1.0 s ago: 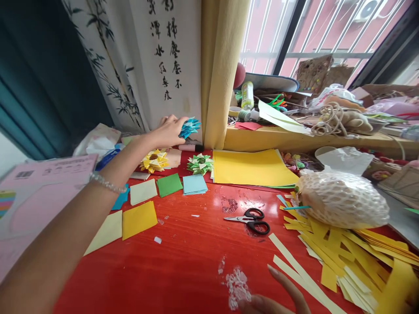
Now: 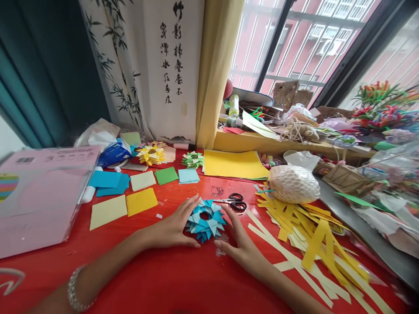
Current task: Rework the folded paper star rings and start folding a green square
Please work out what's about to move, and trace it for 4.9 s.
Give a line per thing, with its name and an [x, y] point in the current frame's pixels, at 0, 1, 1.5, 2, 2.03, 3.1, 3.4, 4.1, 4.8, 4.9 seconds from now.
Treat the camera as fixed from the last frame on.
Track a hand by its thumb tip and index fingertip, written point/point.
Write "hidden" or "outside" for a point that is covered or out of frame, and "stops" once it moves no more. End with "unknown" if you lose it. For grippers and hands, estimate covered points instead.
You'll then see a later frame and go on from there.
left hand: [198, 246]/[200, 199] [196, 232]/[200, 196] [197, 238]/[200, 198] [196, 237]/[198, 197] [197, 237]/[198, 197] [200, 237]/[201, 200] [200, 238]/[201, 200] [202, 241]/[202, 200] stops
right hand: [218, 241]/[223, 207] [213, 223]/[217, 202] [208, 243]/[204, 223] [215, 230]/[211, 219] [217, 228]/[212, 217] [211, 237]/[198, 229] [218, 234]/[204, 226] [229, 203]/[229, 198] [215, 236]/[204, 225] [212, 238]/[201, 227]

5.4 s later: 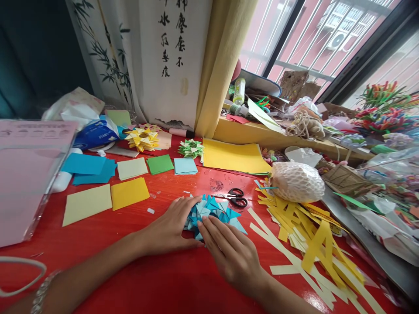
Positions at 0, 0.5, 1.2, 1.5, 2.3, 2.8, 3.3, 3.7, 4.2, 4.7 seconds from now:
stack of blue paper star rings: [211, 217] [211, 218] [209, 221] [208, 221] [208, 223] [209, 222] [207, 225] [209, 222] [206, 218] [207, 218]
left hand: [203, 243]/[205, 199] [202, 241]/[207, 206] [200, 237]/[206, 200] [197, 237]/[205, 199] [195, 238]/[204, 201] [197, 215]/[202, 196] [195, 209]/[199, 209] [196, 206]/[199, 204] [193, 201]/[194, 202] [193, 201]/[192, 200]
right hand: [212, 241]/[199, 227] [209, 234]/[198, 221] [226, 211]/[225, 203] [227, 213]/[225, 205] [226, 211]/[223, 206] [228, 207]/[225, 205] [224, 209]/[219, 207] [227, 209]/[221, 206] [236, 202]/[221, 201] [229, 208]/[222, 203]

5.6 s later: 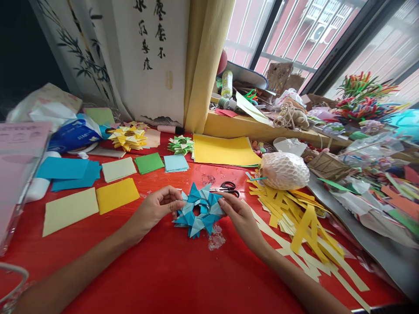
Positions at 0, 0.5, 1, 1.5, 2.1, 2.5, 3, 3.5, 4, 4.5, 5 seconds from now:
stack of blue paper star rings: [198, 211] [199, 212] [202, 215] [197, 213] [198, 203] [200, 201] stops
blue paper star ring: hidden hidden hidden [177, 201] [151, 233] [153, 240] stops
blue paper star ring: hidden hidden hidden hidden hidden [205, 198] [227, 193] [191, 221] [158, 235] [155, 237] [154, 228]
left hand: [186, 201]/[181, 202] [187, 202]/[181, 205] [190, 208]/[183, 215] [166, 190]/[158, 197] [149, 214]/[139, 219] [155, 209]/[152, 209] [169, 186]/[167, 190] [181, 207]/[174, 214] [148, 214]/[139, 223] [146, 218]/[134, 219] [141, 209]/[132, 213]
right hand: [223, 199]/[214, 195] [222, 199]/[216, 205] [222, 202]/[217, 206] [215, 212]/[213, 202] [204, 225]/[202, 212] [212, 211]/[209, 200] [246, 191]/[243, 189] [210, 217]/[207, 209] [193, 248]/[187, 223] [189, 258]/[184, 230] [191, 254]/[187, 230]

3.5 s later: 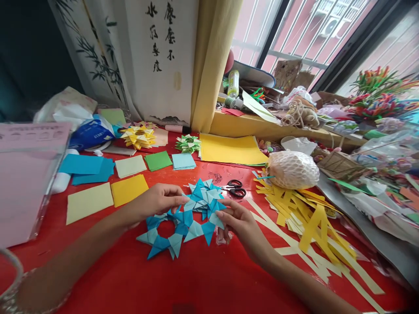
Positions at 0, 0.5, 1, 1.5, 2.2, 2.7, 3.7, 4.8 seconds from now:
blue paper star ring: [200, 215] [169, 227] [165, 230] [165, 221] [164, 227] [162, 226] [162, 221] [167, 235]
left hand: [191, 201]/[183, 209] [160, 207]/[151, 216] [157, 211]/[146, 213] [154, 202]/[145, 206] [150, 167]/[144, 179] [151, 171]/[138, 182] [159, 199]/[166, 193] [145, 221]/[149, 218]
right hand: [218, 212]/[215, 205] [202, 240]/[196, 217] [198, 250]/[192, 224] [200, 246]/[196, 224] [182, 213]/[183, 224] [180, 209]/[180, 219] [162, 249]/[157, 242] [214, 208]/[223, 220]

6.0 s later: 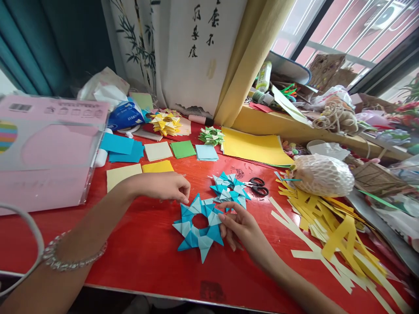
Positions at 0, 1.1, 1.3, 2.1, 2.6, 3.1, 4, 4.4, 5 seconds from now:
blue paper star ring: [200, 224] [203, 220] [203, 221] [205, 217] [205, 217] [206, 218] [205, 221] [203, 223] [196, 228]
left hand: [188, 201]/[182, 203] [196, 192]/[191, 198] [197, 193]/[191, 197] [204, 190]/[198, 196] [201, 189]/[195, 194] [203, 193]/[194, 197] [192, 203]/[196, 202] [190, 205]/[193, 205] [195, 191]/[187, 197]
right hand: [222, 211]/[219, 210] [229, 220]/[224, 222] [226, 222]/[222, 220] [227, 219]/[231, 222] [225, 223]/[231, 218] [228, 220]/[228, 216] [229, 219]/[225, 220] [229, 222]/[225, 225] [243, 204]/[240, 193]

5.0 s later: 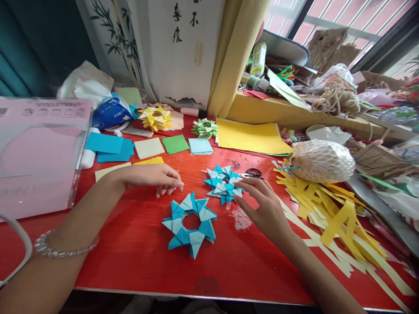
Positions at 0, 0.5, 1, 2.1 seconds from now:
blue paper star ring: [225, 183] [225, 181] [190, 222] [187, 223]
left hand: [185, 187]/[178, 194] [189, 180]/[185, 187] [185, 175]/[184, 182] [185, 175]/[183, 183]
right hand: [236, 197]/[233, 185] [228, 194]/[224, 184] [194, 245]/[186, 231] [208, 216]/[210, 196]

